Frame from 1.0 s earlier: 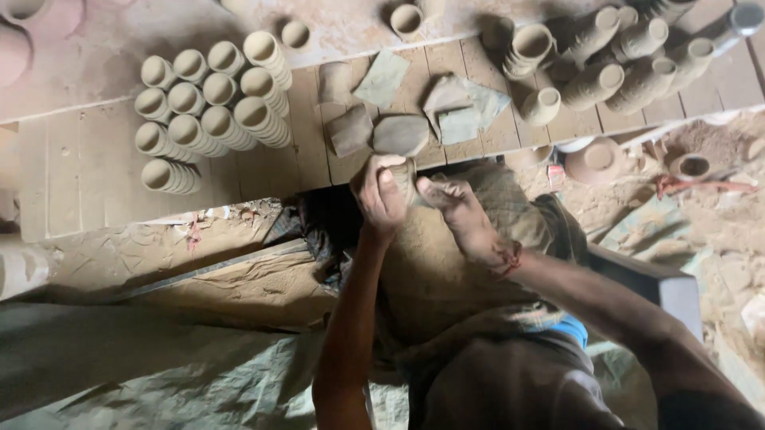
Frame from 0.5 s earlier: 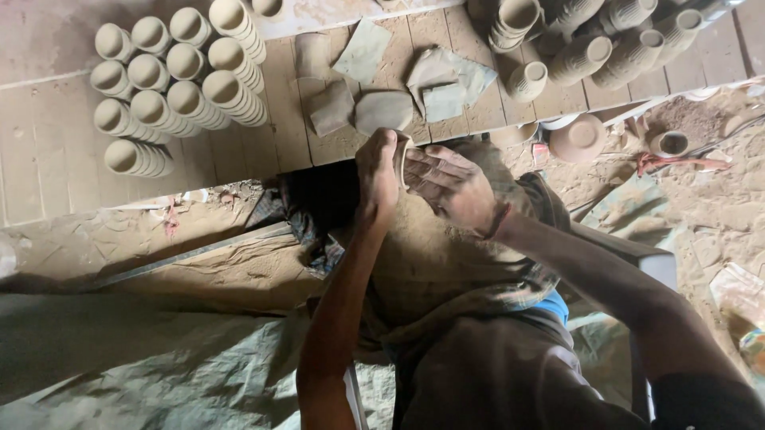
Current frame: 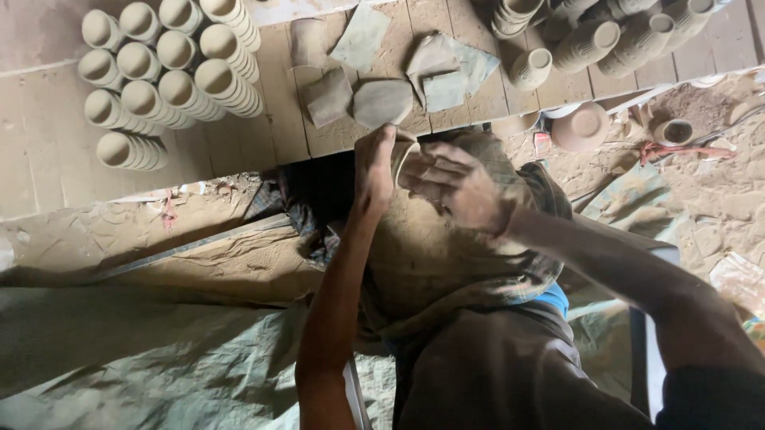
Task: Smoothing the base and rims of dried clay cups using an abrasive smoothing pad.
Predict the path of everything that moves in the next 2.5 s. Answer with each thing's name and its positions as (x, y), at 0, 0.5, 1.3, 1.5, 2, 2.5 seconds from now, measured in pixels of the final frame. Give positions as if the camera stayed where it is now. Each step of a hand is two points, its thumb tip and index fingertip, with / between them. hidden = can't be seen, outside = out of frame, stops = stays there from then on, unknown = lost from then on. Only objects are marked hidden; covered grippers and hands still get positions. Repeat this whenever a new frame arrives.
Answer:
small dried clay cup: (400, 158) (387, 154) (390, 147) (394, 135) (402, 151) (409, 141)
left hand: (380, 125)/(406, 135) (365, 124)/(393, 131) (378, 137)/(390, 125) (379, 126)/(398, 121) (387, 134)/(402, 129) (396, 114)/(418, 127)
right hand: (413, 192)/(405, 188) (450, 147)/(432, 152) (405, 177)/(400, 180) (419, 163)/(409, 157) (409, 183)/(403, 177) (421, 186)/(403, 173)

